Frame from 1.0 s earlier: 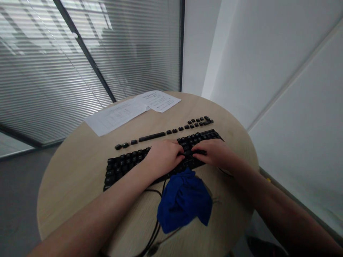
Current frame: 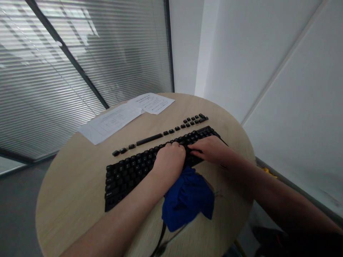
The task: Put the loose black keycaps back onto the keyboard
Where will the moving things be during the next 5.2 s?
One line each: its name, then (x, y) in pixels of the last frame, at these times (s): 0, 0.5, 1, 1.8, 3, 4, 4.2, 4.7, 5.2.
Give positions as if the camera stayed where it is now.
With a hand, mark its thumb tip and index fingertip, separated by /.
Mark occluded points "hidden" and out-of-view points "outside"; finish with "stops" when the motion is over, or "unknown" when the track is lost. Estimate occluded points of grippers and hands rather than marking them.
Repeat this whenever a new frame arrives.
long black keycap: (189, 150) (190, 151) (191, 149) (195, 139) (195, 134) (196, 134) (195, 133) (201, 125) (211, 116)
left hand: (179, 154)/(179, 154) (179, 153)/(179, 156) (181, 153)/(179, 154) (179, 149)/(180, 149) (178, 159)/(184, 158) (181, 159)/(183, 159) (180, 158)/(184, 158) (182, 154)/(186, 156) (187, 153)/(189, 159)
right hand: (193, 152)/(189, 150) (193, 153)/(191, 151) (192, 150)/(191, 150) (195, 140)/(192, 137) (195, 133)/(199, 138) (196, 132)/(200, 139) (196, 132)/(201, 139) (203, 126)/(202, 125) (216, 118)/(214, 117)

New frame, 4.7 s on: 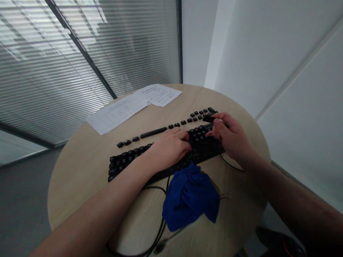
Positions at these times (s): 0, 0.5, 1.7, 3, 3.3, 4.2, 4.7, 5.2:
long black keycap: (210, 119) (223, 109) (223, 109) (215, 113) (219, 111) (193, 141) (193, 146) (193, 149)
left hand: (187, 150)/(191, 152) (192, 149)/(194, 155) (196, 146)/(195, 144) (195, 153)/(194, 150) (190, 141)/(193, 143) (187, 146)/(189, 142) (188, 149)/(189, 147) (187, 152)/(189, 152)
right hand: (213, 120)/(211, 119) (229, 112)/(226, 110) (229, 110)/(224, 109) (220, 115)/(215, 114) (224, 114)/(219, 112) (196, 144)/(195, 142) (194, 148)/(193, 145) (195, 150)/(194, 147)

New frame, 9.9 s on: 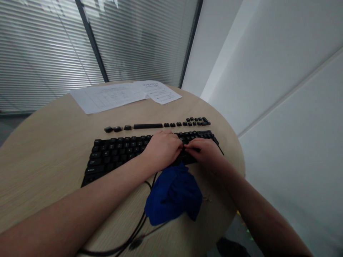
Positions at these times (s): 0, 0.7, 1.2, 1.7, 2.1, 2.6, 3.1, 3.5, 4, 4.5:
left hand: (180, 149)/(179, 151) (179, 151)/(181, 148) (167, 142)/(171, 143) (171, 147)/(178, 148) (170, 149)/(183, 150) (171, 146)/(181, 145) (174, 151)/(181, 152) (178, 153)/(180, 154) (174, 151)/(177, 149) (179, 159)/(182, 151)
right hand: (187, 150)/(184, 149) (187, 151)/(183, 147) (189, 149)/(186, 144) (188, 151)/(186, 148) (189, 150)/(186, 150) (196, 145)/(190, 137) (200, 149)/(190, 147) (196, 150)/(188, 152) (197, 148)/(190, 148) (200, 149)/(194, 130)

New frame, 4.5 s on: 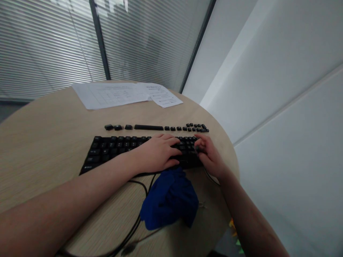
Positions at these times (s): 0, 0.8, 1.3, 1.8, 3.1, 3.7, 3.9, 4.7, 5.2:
long black keycap: (184, 152) (185, 151) (185, 152) (184, 154) (194, 144) (184, 154) (184, 156) stops
left hand: (178, 163)/(181, 155) (181, 153)/(182, 151) (177, 154)/(178, 150) (174, 154)/(177, 153) (171, 151)/(176, 155) (167, 153)/(176, 157) (168, 155)/(178, 159) (168, 156)/(179, 160) (170, 157)/(177, 161)
right hand: (199, 154)/(194, 136) (188, 155)/(187, 140) (187, 155)/(186, 151) (189, 158)/(186, 155) (197, 148)/(195, 143) (189, 160)/(186, 159) (189, 160)/(186, 159) (188, 159)/(184, 159) (188, 162)/(187, 163)

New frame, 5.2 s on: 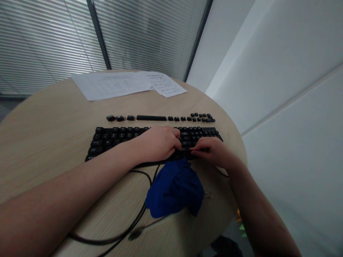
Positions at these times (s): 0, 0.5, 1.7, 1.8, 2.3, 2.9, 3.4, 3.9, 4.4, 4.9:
small black keycap: (192, 115) (192, 115) (192, 115) (192, 115) (192, 114) (201, 126) (202, 146) stops
left hand: (173, 147)/(181, 152) (172, 147)/(182, 150) (185, 157)/(187, 150) (185, 158)/(188, 151) (185, 157)/(183, 148) (179, 151)/(181, 135) (179, 150)/(182, 132) stops
right hand: (192, 153)/(191, 153) (197, 147)/(195, 149) (211, 125)/(207, 123) (209, 120)/(205, 116) (193, 115)/(193, 113) (202, 127)/(202, 124) (203, 148)/(202, 145) (204, 148)/(202, 144) (203, 149)/(198, 148) (211, 134)/(204, 129)

